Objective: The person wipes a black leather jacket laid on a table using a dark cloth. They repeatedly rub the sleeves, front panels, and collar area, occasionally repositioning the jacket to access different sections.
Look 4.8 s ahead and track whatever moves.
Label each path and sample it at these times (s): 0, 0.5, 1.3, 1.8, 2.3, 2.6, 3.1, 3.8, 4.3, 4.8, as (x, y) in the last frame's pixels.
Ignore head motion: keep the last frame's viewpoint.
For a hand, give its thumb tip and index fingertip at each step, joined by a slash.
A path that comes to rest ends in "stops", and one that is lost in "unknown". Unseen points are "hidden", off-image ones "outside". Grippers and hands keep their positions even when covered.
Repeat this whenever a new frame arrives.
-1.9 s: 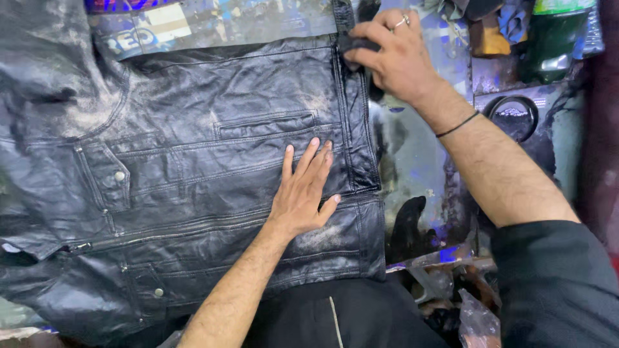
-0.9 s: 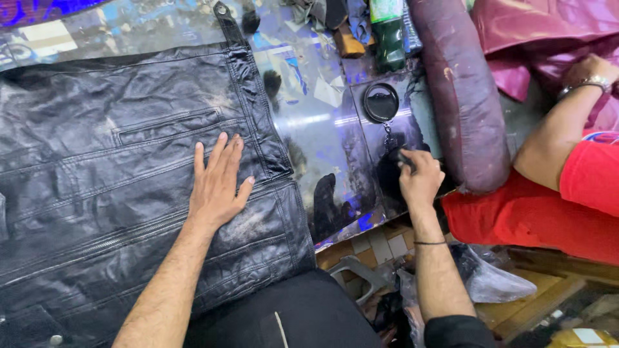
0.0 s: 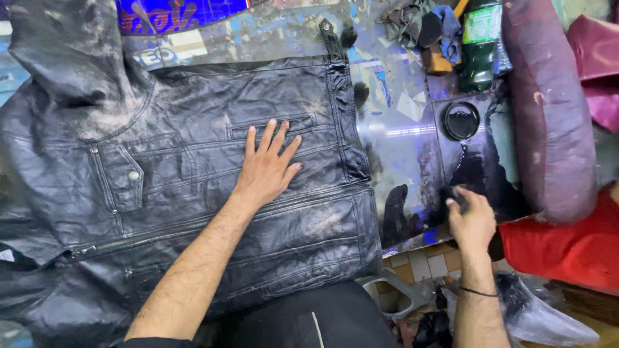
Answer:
dark folded cloth pad: (455, 199) (311, 93) (307, 83) (309, 80) (312, 114) (313, 79) (329, 120) (302, 133) (316, 132) (304, 129)
left hand: (300, 166)/(299, 138) (297, 127)/(282, 76) (295, 127)/(278, 71) (298, 127)/(280, 72) (297, 128)/(283, 74) (299, 130)/(286, 77) (297, 129)/(285, 80) (285, 157)/(275, 107) (281, 159)/(272, 109) (277, 159)/(266, 108)
right hand: (449, 204)/(456, 192) (323, 105)/(313, 91) (320, 92)/(307, 88) (322, 90)/(308, 85) (320, 121)/(308, 110) (324, 91)/(310, 83) (335, 139)/(324, 126) (312, 136)/(309, 124) (316, 137)/(317, 127) (318, 133)/(307, 124)

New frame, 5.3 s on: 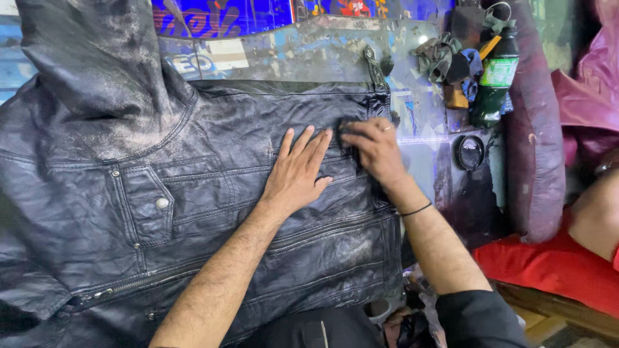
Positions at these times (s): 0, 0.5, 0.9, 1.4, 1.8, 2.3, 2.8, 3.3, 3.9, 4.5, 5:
dark folded cloth pad: (348, 132) (354, 142) (372, 92) (377, 112) (354, 94) (345, 93) (362, 83) (307, 88) (242, 105) (223, 80) (238, 85)
left hand: (330, 182)/(328, 131) (282, 162)/(277, 109) (287, 161)/(275, 106) (286, 163)/(274, 105) (285, 161)/(272, 104) (239, 149)/(224, 97) (236, 151)/(212, 96) (239, 153)/(208, 94) (237, 154)/(190, 84) (199, 150)/(154, 76) (197, 149)/(156, 80)
right hand: (365, 134)/(354, 127) (376, 143)/(365, 134) (370, 106)/(360, 101) (378, 127)/(367, 121) (369, 99)/(360, 92) (339, 101)/(344, 86) (358, 94)/(349, 86) (304, 112)/(291, 106) (267, 106)/(251, 99) (231, 104)/(211, 97) (244, 110)/(228, 99)

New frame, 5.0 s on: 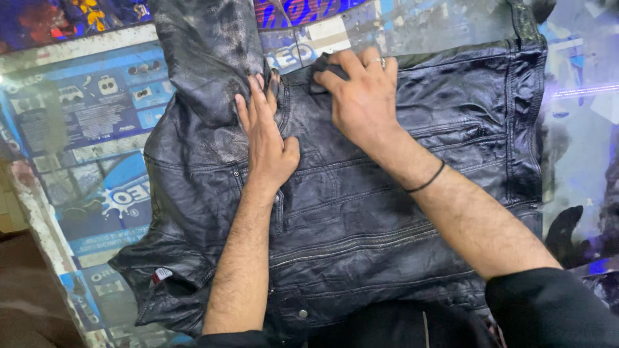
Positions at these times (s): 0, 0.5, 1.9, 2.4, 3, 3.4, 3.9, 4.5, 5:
dark folded cloth pad: (326, 71) (295, 93) (570, 108) outside outside outside outside outside (477, 143)
left hand: (289, 138)/(251, 78) (286, 133)/(247, 78) (283, 132)/(245, 65) (364, 273)/(378, 257) (415, 309)/(419, 288) (422, 309)/(438, 298) (446, 324)/(449, 313) (331, 185)/(311, 147) (306, 165)/(285, 125)
right hand: (333, 96)/(316, 86) (312, 112)/(301, 94) (572, 125)/(575, 109) outside outside outside outside outside (472, 159)/(488, 140)

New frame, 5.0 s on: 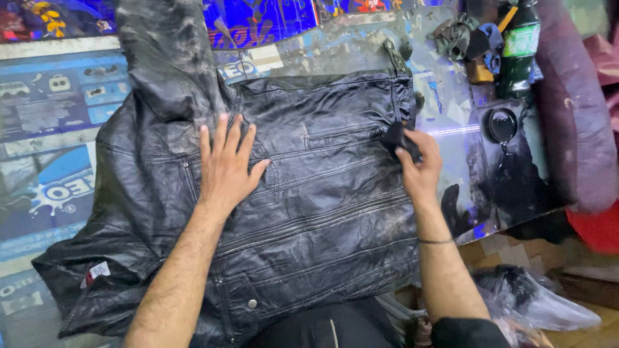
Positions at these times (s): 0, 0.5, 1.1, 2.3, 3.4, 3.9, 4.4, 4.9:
dark folded cloth pad: (399, 140) (350, 108) (311, 102) (325, 147) (294, 141) (317, 110) (386, 108) (350, 75)
left hand: (268, 163)/(248, 126) (271, 159)/(244, 115) (273, 156)/(239, 108) (255, 153)/(242, 112) (253, 153)/(240, 110) (252, 153)/(238, 110) (253, 151)/(238, 108) (249, 144)/(239, 103)
right hand: (398, 153)/(407, 137) (355, 119)/(347, 112) (313, 116)/(301, 106) (343, 152)/(336, 140) (319, 140)/(303, 132) (323, 120)/(311, 112) (385, 122)/(377, 109) (348, 93)/(338, 84)

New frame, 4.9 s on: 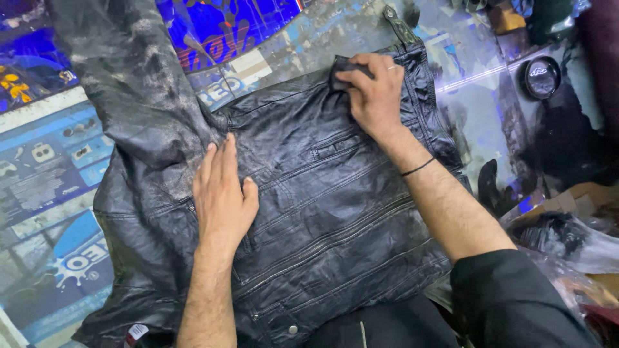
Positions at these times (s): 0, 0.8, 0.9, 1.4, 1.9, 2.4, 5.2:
dark folded cloth pad: (346, 73) (275, 98) (250, 137) (254, 137) (274, 127) (254, 141) (577, 158)
black leather jacket: (285, 213) (297, 199) (296, 201) (293, 205) (290, 207) (294, 211) hidden
left hand: (248, 179)/(227, 137) (219, 142)/(200, 101) (219, 144)/(199, 101) (217, 147)/(194, 102) (212, 151)/(196, 113) (191, 147)/(176, 106) unknown
right hand: (347, 94)/(334, 88) (280, 122)/(263, 122) (272, 128)/(253, 126) (274, 141)/(257, 142) (279, 149)/(261, 148) (264, 162)/(246, 163) (587, 158)/(581, 149)

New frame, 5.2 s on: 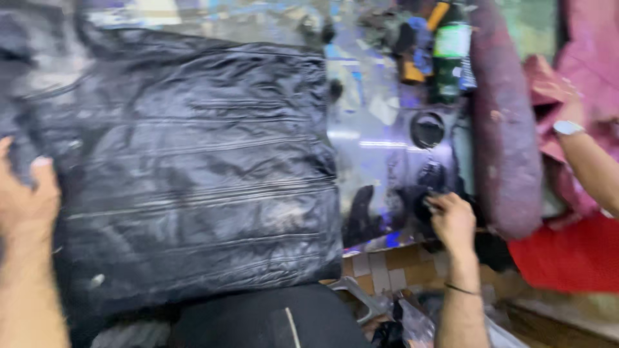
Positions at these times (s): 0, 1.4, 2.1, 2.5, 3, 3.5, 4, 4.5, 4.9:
dark folded cloth pad: (430, 204) (374, 186) (250, 148) (267, 138) (249, 144) (190, 165) (173, 143) (108, 186) (153, 166)
black leather jacket: hidden (90, 182) (104, 175) stops
right hand: (438, 205)/(434, 196) (370, 184)/(381, 175) (248, 160)/(239, 148) (258, 150)/(253, 136) (265, 153)/(255, 143) (206, 170)/(198, 156) (165, 165)/(151, 152) (142, 192)/(119, 180) (171, 179)/(162, 162)

